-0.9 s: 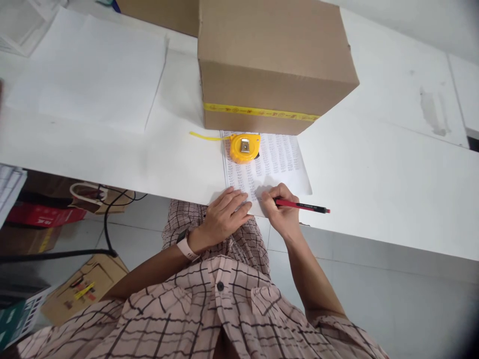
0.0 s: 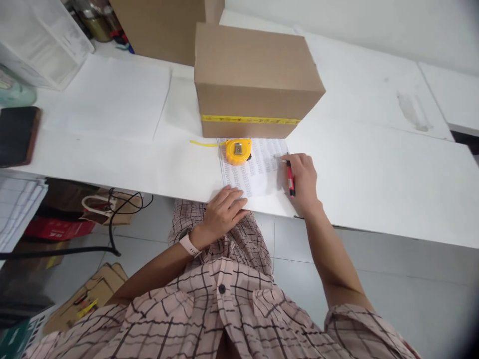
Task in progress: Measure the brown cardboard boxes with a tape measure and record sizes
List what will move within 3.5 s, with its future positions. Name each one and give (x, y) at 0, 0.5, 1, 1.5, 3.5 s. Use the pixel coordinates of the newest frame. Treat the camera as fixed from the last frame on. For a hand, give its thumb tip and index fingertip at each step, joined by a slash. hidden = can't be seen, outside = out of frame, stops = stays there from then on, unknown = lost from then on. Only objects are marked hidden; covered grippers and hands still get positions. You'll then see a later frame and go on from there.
yellow tape measure: (238, 151) (238, 151) (241, 149) (190, 144) hidden
red and black pen: (290, 177) (277, 176) stops
left hand: (249, 211)/(247, 203) (243, 179)/(244, 169) (247, 164)/(243, 138) (198, 156)/(191, 134) unknown
right hand: (285, 167)/(279, 163) (296, 168)/(287, 149) (297, 162)/(290, 152) (294, 164)/(287, 156) (301, 45)/(298, 73)

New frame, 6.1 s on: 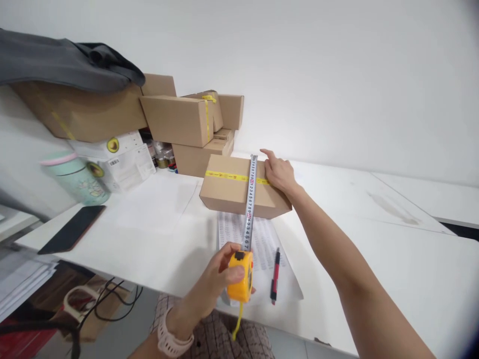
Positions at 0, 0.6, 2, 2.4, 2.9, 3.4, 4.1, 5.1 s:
yellow tape measure: (240, 276) (246, 285) (213, 218) (220, 237) (234, 233) (242, 166) (237, 173) (237, 173)
red and black pen: (275, 275) (275, 275) (275, 275) (275, 275) (275, 275) (277, 271) (302, 275) (285, 276)
left hand: (247, 268)/(244, 256) (253, 287)/(248, 267) (221, 222)/(212, 207) (228, 251)/(226, 221) (240, 253)/(234, 202) (242, 179)/(246, 157) (252, 346)/(257, 288) (252, 314)/(253, 289)
right hand: (269, 160)/(262, 151) (266, 164)/(252, 159) (283, 186)/(287, 179) (336, 175)/(312, 167) (289, 200)/(280, 216) (266, 253)/(278, 250) (288, 265)/(284, 252) (257, 266)/(264, 277)

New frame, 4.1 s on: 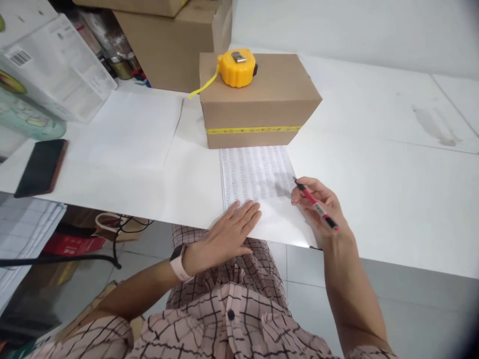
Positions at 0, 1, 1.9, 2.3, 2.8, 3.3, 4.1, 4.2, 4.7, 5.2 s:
red and black pen: (316, 204) (289, 202) (284, 202) (285, 202) (285, 201) (285, 200) (285, 199) (285, 199) (286, 196) (272, 192)
left hand: (255, 251)/(261, 215) (255, 234)/(257, 215) (255, 234)/(257, 215) (255, 234)/(257, 215) (257, 235)/(257, 215) (257, 235)/(257, 216) (256, 234)/(257, 216) (256, 235)/(256, 216) (258, 241)/(256, 220) (249, 90)/(238, 38)
right hand: (302, 196)/(297, 183) (262, 197)/(269, 207) (261, 198)/(268, 208) (261, 197)/(268, 207) (262, 197)/(268, 207) (263, 197)/(270, 207) (263, 196)/(269, 206) (263, 197)/(270, 206) (278, 189)/(274, 180) (288, 187)/(276, 175)

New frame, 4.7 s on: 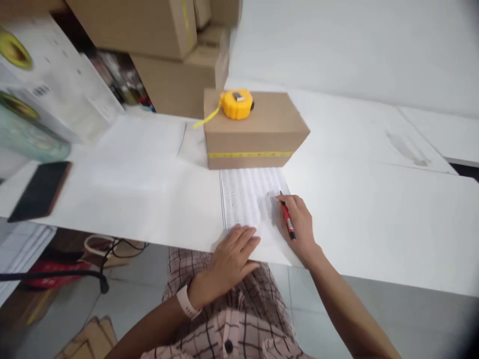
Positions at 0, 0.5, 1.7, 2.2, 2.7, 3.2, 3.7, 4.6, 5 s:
yellow tape measure: (237, 104) (241, 104) (179, 100) (186, 104) (182, 103) (234, 217) (284, 181) (276, 159) (272, 160)
left hand: (261, 262)/(259, 239) (251, 122)/(241, 83) (174, 79)/(177, 89) (184, 83)/(184, 91) (180, 80)/(186, 94) (243, 213)/(242, 186) (300, 163)/(290, 170) (283, 144)/(280, 144) (282, 151)/(271, 145)
right hand: (279, 208)/(274, 199) (287, 205)/(275, 193) (306, 100)/(311, 105) (288, 105)/(284, 114) (287, 106)/(287, 115) (280, 73)/(285, 88) unknown

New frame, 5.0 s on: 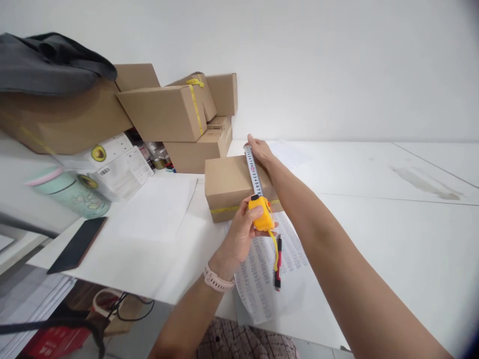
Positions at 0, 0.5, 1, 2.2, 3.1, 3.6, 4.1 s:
yellow tape measure: (261, 213) (204, 222) (191, 188) (253, 249) (256, 280) (264, 324) (263, 324)
brown cardboard box with yellow tape: (240, 186) (240, 186) (251, 187) (242, 185) (241, 189) (243, 211) (242, 203)
left hand: (263, 208)/(259, 200) (204, 222)/(199, 207) (196, 190)/(194, 175) (260, 248)/(253, 229) (262, 295)/(252, 250) outside/(268, 298) outside/(267, 298)
right hand: (249, 136)/(248, 149) (286, 158)/(279, 165) (267, 150)/(270, 157) (247, 147)/(263, 158) (254, 141)/(262, 158) (263, 167)/(273, 170) (276, 198)/(277, 189)

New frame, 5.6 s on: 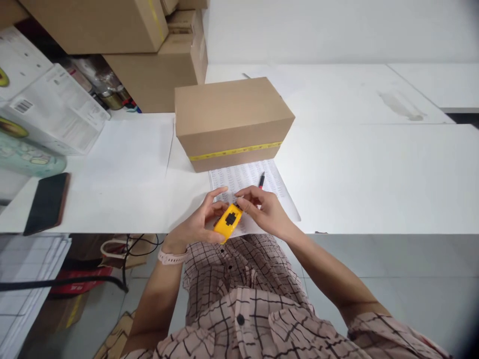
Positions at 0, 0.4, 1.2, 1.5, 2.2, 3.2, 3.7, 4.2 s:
yellow tape measure: (228, 221) (231, 189) (232, 177) stops
red and black pen: (261, 182) (262, 193) (274, 197) (280, 210) (286, 207) (281, 213) stops
left hand: (226, 239)/(228, 190) (233, 208)/(229, 172) (242, 233)/(250, 220) (248, 232)/(249, 228) (247, 232)/(251, 230) (244, 231)/(249, 226) stops
right hand: (241, 195)/(240, 194) (256, 191)/(260, 183) (274, 202)/(274, 196) (280, 198)/(264, 195) (251, 204)/(255, 209) (249, 208)/(257, 216) stops

